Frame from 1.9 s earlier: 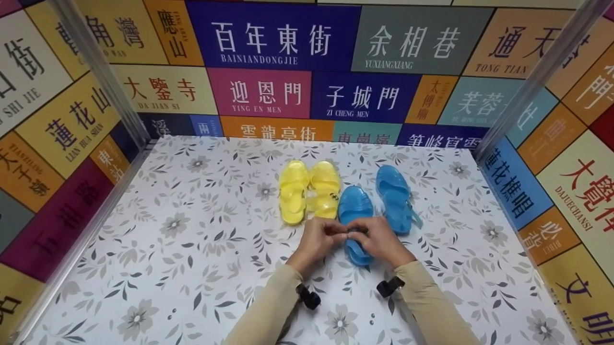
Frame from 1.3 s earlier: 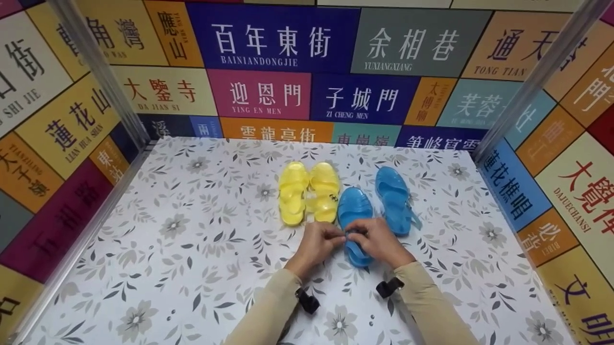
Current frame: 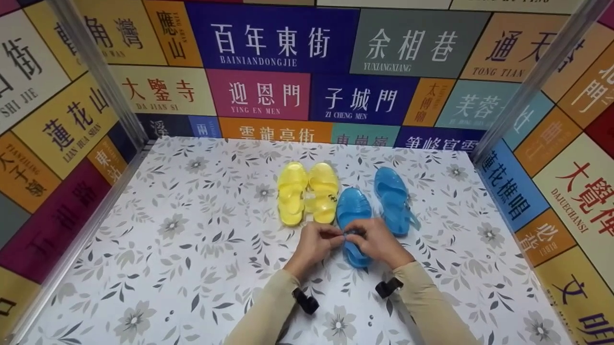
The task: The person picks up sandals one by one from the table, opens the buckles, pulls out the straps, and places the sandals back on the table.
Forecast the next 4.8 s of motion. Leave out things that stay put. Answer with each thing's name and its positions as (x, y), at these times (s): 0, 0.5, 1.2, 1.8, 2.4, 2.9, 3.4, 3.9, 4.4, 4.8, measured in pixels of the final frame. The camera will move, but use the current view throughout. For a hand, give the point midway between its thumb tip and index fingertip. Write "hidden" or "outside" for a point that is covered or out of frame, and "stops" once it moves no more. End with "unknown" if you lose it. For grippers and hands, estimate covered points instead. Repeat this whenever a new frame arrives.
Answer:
left hand: (351, 231) (352, 229) (351, 229) (347, 226) (351, 226) (357, 225) (357, 224) (352, 217) (354, 222) (358, 221)

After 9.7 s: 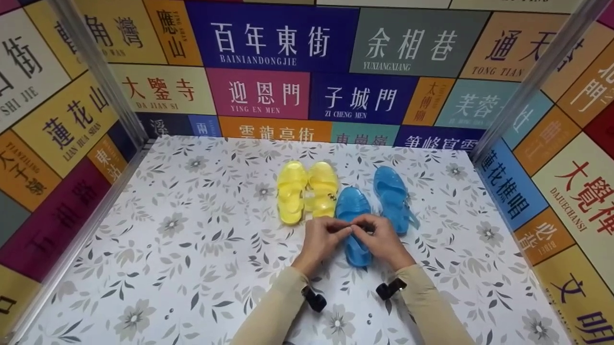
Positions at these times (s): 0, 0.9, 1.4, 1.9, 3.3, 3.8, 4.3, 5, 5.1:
right hand: (356, 222) (355, 223) (355, 221) (353, 222) (359, 223) (361, 222) (354, 224) (363, 216) (367, 216)

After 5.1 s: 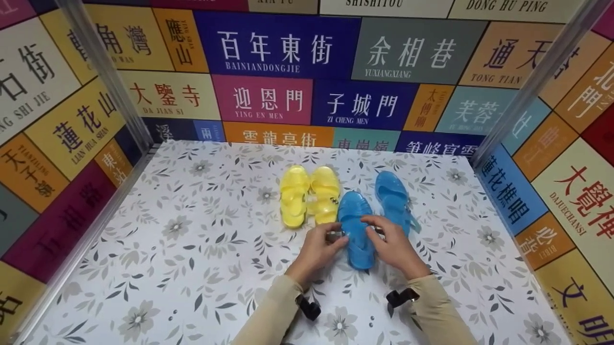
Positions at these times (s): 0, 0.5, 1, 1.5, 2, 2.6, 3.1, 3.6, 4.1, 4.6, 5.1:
blue jelly sandal: (357, 230) (358, 230) (357, 230) (358, 228) (362, 219) (362, 205) (361, 203) (359, 198) stops
left hand: (351, 227) (355, 242) (357, 243) (359, 243) (361, 231) (363, 218) (365, 222) (364, 219) (360, 220) (380, 237) (392, 229)
right hand: (369, 220) (382, 225) (372, 253) (372, 255) (375, 241) (374, 227) (377, 222) (372, 218) (378, 224) (393, 232) (416, 223)

